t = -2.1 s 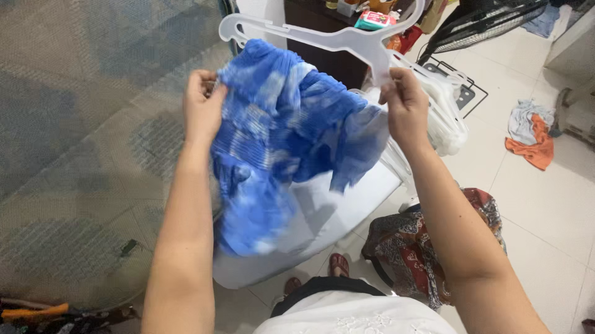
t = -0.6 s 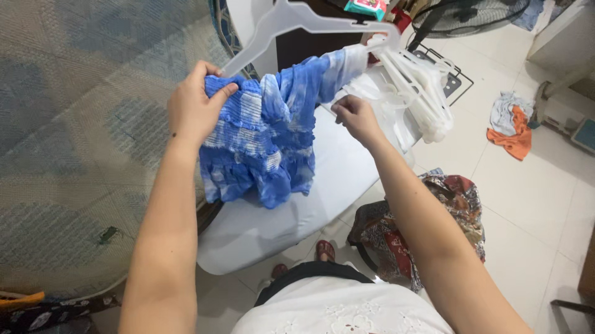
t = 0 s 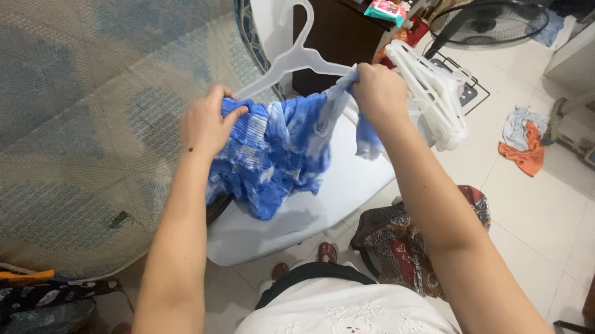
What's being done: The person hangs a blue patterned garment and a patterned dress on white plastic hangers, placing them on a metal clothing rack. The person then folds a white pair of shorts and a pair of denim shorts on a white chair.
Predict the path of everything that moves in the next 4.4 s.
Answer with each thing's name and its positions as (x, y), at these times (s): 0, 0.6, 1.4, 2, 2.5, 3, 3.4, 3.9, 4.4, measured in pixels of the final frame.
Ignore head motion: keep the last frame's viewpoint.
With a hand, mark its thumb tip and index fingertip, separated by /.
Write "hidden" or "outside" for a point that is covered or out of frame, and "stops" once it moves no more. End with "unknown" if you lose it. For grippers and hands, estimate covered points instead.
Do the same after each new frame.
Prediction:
blue and white tie-dye garment: (274, 148) (266, 152) (258, 155) (297, 123) (307, 112) (293, 126) (306, 124) (285, 129) (290, 125)
white plastic hanger: (299, 58) (311, 61) (247, 82) (277, 48) (263, 36) (286, 27) (298, 25) (338, 34) (341, 39)
left hand: (245, 109)/(228, 98) (256, 117)/(240, 106) (219, 122)/(204, 122) (229, 129)/(231, 113) (224, 103)/(204, 110) (233, 97)/(183, 85) (269, 83)/(259, 89) (241, 71)/(249, 86) (243, 63)/(244, 63)
right hand: (358, 86)/(365, 79) (303, 83)/(322, 78) (293, 116)/(300, 115) (354, 35)/(359, 39) (378, 25)/(386, 3) (330, 68)/(345, 63) (337, 72)/(354, 69) (375, 93)/(390, 80) (363, 86)/(385, 86)

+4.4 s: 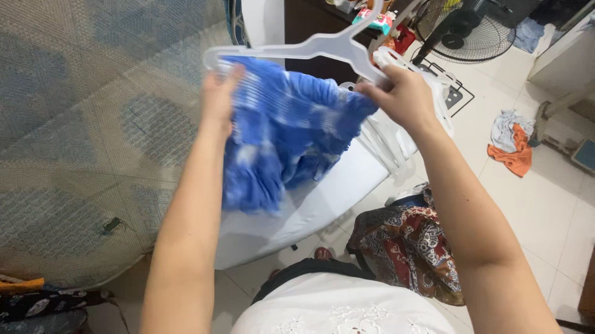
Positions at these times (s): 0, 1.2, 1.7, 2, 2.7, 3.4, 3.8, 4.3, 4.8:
blue and white tie-dye garment: (288, 128) (253, 126) (257, 122) (274, 87) (288, 113) (283, 103) (278, 98) (292, 160) (286, 128)
white plastic hanger: (337, 45) (219, 65) (201, 53) (196, 40) (246, 60) (260, 1) outside (263, 95) (279, 41)
left hand: (241, 69)/(242, 69) (206, 102)/(218, 86) (199, 90)/(198, 90) (193, 85)/(203, 71) (235, 96)/(245, 86) (217, 93)/(192, 92) (167, 76)/(194, 72) (251, 104)/(255, 115) (229, 103)/(244, 102)
right hand: (359, 89)/(380, 89) (297, 33)/(298, 33) (271, 29)/(268, 31) (335, 16)/(322, 19) (338, 16)/(336, 22) (323, 57)/(331, 55) (350, 49)/(347, 44) (317, 123)/(315, 114) (333, 94)/(339, 83)

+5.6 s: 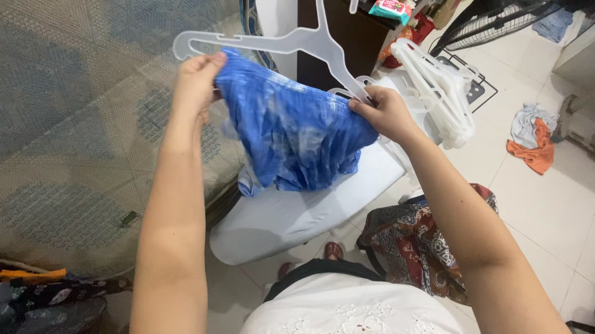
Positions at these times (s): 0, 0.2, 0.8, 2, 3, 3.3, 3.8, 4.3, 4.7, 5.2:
blue and white tie-dye garment: (293, 130) (280, 120) (299, 139) (312, 92) (279, 52) (266, 101) (239, 95) (224, 123) (226, 116) (223, 129)
white plastic hanger: (316, 42) (322, 43) (319, 46) hidden outside outside outside outside outside outside
left hand: (219, 56)/(226, 64) (194, 40)/(196, 50) (242, 102)/(224, 77) (287, 54)/(260, 34) outside outside/(160, 25) (133, 61)/(135, 57) (87, 60)/(55, 82) (94, 91)/(66, 103) (83, 79)/(29, 94)
right hand: (353, 106)/(356, 106) (356, 114)/(360, 112) (376, 74)/(382, 72) (323, 9)/outside outside outside outside outside/(267, 6) outside/(260, 16) (264, 7)/(277, 33)

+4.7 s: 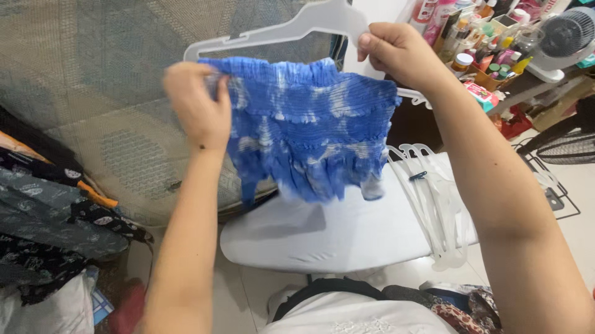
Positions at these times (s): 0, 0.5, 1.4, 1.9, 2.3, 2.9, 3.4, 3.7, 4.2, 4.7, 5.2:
blue and white tie-dye garment: (307, 125) (301, 133) (315, 174) (324, 171) (291, 155) (315, 167) (289, 154) (245, 155) (147, 212) outside outside
white plastic hanger: (325, 17) (341, 32) (357, 74) (354, 57) (291, 51) (272, 58) (256, 55) (204, 63) (8, 93) outside outside
left hand: (227, 77)/(208, 79) (226, 67)/(191, 66) (250, 86)/(255, 81) (175, 87)/(179, 85) (349, 131)/(338, 98) (283, 125)/(268, 102) (197, 134)/(183, 121) (124, 137)/(108, 132) outside outside outside
right hand: (362, 40)/(363, 61) (370, 55)/(371, 76) (389, 74)/(383, 87) (378, 60)/(377, 67) (312, 60)/(319, 66) (293, 75)/(303, 67) (280, 76)/(284, 69) (289, 96)/(293, 74) (163, 114)/(172, 103) outside outside

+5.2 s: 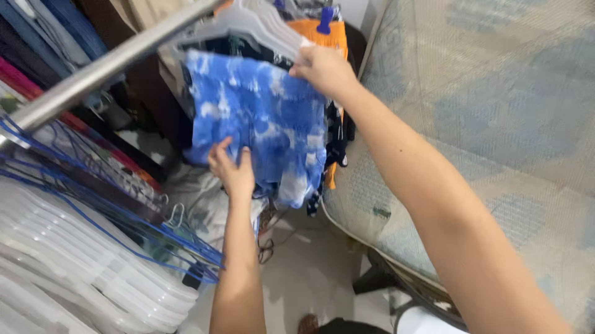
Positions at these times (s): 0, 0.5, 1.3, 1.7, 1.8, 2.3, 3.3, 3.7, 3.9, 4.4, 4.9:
blue and white tie-dye garment: (260, 125) (306, 121) (491, 222) (592, 290) (594, 293) outside (578, 323) (555, 324) (534, 331) (531, 322) (530, 294)
white plastic hanger: (246, 20) (356, 67) (396, 115) outside outside outside outside outside outside outside outside
left hand: (247, 151)/(229, 141) (242, 165)/(228, 159) (333, 246)/(333, 239) (338, 187)/(332, 181) (349, 187)/(345, 175) (335, 191)/(335, 189) (542, 240)/(527, 224) (571, 218)/(551, 204) (535, 215)/(518, 194) (497, 222)/(499, 222) (558, 229)/(554, 194)
right hand: (292, 74)/(304, 68) (365, 79)/(371, 67) outside outside outside outside outside outside outside outside outside

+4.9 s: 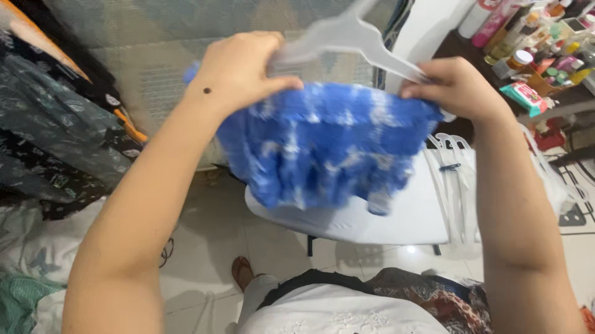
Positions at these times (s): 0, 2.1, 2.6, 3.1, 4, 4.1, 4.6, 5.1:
blue and white tie-dye garment: (325, 144) (250, 90) (249, 84) (270, 103) (193, 108) (199, 113) (215, 126) (262, 143)
white plastic hanger: (344, 33) (181, 14) outside outside (88, 14) (105, 11) outside (249, 59)
left hand: (302, 82)/(282, 48) (167, 14)/(161, 9) outside outside (100, 53)/(62, 59) (101, 57)/(65, 55) (123, 44)/(87, 46) (217, 79)/(180, 71)
right hand: (407, 96)/(407, 89) (371, 81)/(374, 80) (307, 123)/(300, 110) (334, 96)/(336, 88) (407, 110)/(404, 96) (415, 88)/(412, 74) (416, 45)/(414, 30) (329, 99)/(336, 63)

